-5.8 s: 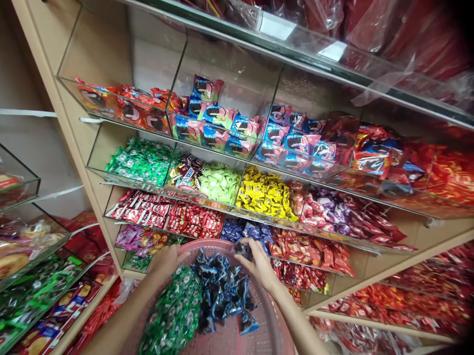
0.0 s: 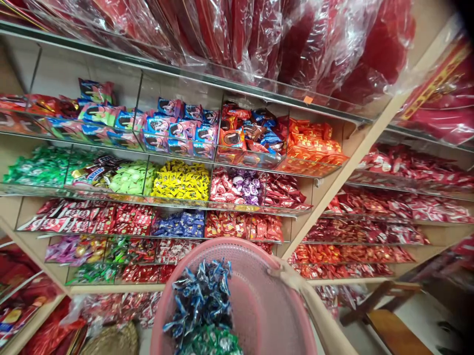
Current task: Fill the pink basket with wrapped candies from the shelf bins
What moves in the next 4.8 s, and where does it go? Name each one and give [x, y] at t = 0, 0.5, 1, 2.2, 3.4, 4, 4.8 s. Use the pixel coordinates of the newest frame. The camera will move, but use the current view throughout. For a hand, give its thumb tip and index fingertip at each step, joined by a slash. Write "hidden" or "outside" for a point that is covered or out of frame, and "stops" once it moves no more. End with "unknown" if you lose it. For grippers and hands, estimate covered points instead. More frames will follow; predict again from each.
pink plastic basket: [233, 311] [218, 310] [226, 303] [228, 282] stops
right hand: [268, 270]/[260, 261] [246, 259]/[239, 250] [243, 255]/[238, 250] [251, 239]/[251, 237] [218, 191]/[222, 181] [219, 189]/[224, 181] [223, 187]/[225, 179]

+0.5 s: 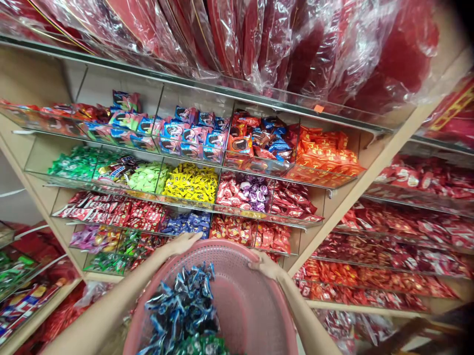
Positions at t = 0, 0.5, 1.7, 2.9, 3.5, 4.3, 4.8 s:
pink plastic basket: [216, 314] [225, 308] [228, 286] [229, 280] [227, 284] [228, 283] [228, 291]
left hand: [202, 232]/[199, 240] [214, 244]/[203, 253] [215, 244]/[210, 241] [214, 247]/[210, 241] stops
right hand: [248, 265]/[242, 255] [245, 261]/[241, 255] [255, 245]/[256, 244] [225, 194]/[230, 185] [226, 193]/[231, 185] [230, 191]/[233, 183] [232, 183]/[234, 177]

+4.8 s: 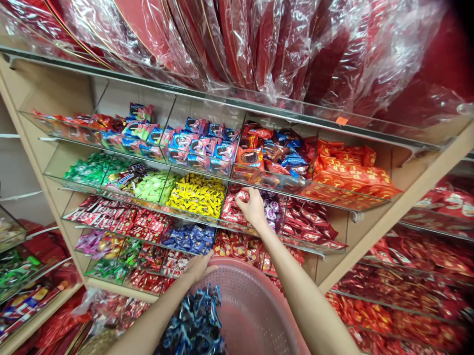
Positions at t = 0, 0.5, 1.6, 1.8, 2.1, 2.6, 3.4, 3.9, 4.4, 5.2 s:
pink plastic basket: [230, 323] [226, 343] [230, 350] outside outside outside outside outside outside [231, 324]
handful of red-and-white wrapped candies: [242, 197] [230, 276] [229, 304] [235, 313] [251, 324] hidden hidden outside [258, 322] [221, 294]
left hand: [217, 267]/[213, 259] [218, 267]/[214, 259] [218, 270]/[216, 261] [227, 276]/[224, 266] [246, 291]/[243, 279] [263, 303]/[259, 289] [303, 335]/[300, 317] outside/[324, 334] [255, 283]/[251, 271] [214, 257]/[209, 255]
right hand: [239, 198]/[242, 190] [225, 278]/[225, 270] [233, 303]/[234, 301] [238, 307]/[237, 305] [249, 322]/[246, 315] [263, 336]/[260, 336] outside/[281, 354] unknown

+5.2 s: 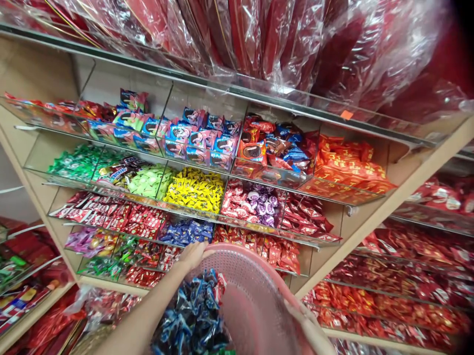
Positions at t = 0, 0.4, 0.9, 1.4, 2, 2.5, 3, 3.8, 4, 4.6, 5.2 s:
pink plastic basket: [231, 316] [228, 305] [233, 301] [228, 302] [230, 300] [230, 301] [232, 320] [231, 324] [231, 324] [231, 324] [228, 313]
handful of red-and-white wrapped candies: hidden hidden hidden hidden hidden [243, 207] [246, 204] [231, 284] [228, 292] [231, 290] [230, 297]
right hand: [286, 299]/[277, 291] [286, 303]/[276, 295] [286, 299]/[278, 294] [285, 297]/[278, 295] [244, 214]/[242, 202] [240, 216]/[238, 207] [241, 207]/[242, 200] [227, 286]/[226, 284] [224, 293]/[223, 294] [228, 282]/[230, 283] [225, 261]/[223, 255]

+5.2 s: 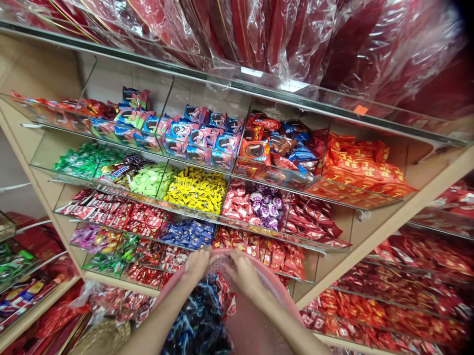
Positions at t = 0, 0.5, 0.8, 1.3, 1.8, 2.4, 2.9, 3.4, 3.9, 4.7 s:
pink plastic basket: [227, 319] [228, 309] [229, 308] [229, 311] [229, 314] [231, 334] [228, 330] [229, 329] [230, 326] [229, 306]
handful of red-and-white wrapped candies: hidden hidden hidden [239, 192] [243, 197] [239, 256] [232, 284] [233, 289] stops
right hand: [225, 265]/[224, 259] [241, 203]/[237, 188] [238, 204]/[236, 188] [238, 202]/[234, 189] [241, 201]/[240, 188] [237, 267]/[233, 244] [234, 291]/[229, 275] [234, 288]/[227, 277] [231, 306]/[224, 306] [236, 205]/[234, 190]

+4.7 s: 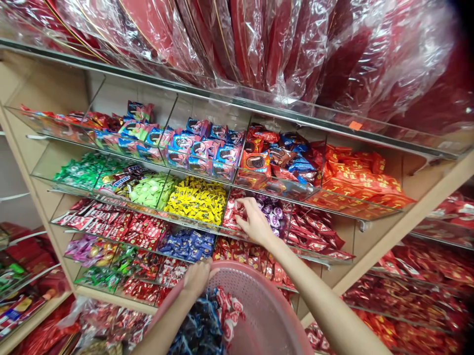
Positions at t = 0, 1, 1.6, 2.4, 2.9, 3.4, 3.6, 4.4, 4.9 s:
pink plastic basket: [230, 325] [227, 314] [226, 314] outside [229, 350] [229, 341] [230, 337] [230, 335] [231, 344]
handful of red-and-white wrapped candies: hidden [231, 208] [234, 205] [240, 288] [231, 299] [231, 304] stops
right hand: [237, 216]/[235, 201] [226, 222]/[227, 201] [229, 215]/[232, 198] [237, 303]/[234, 273] [235, 313]/[223, 288] [237, 305]/[227, 280] [238, 265]/[233, 253] [229, 229]/[235, 221] [231, 228]/[234, 223]

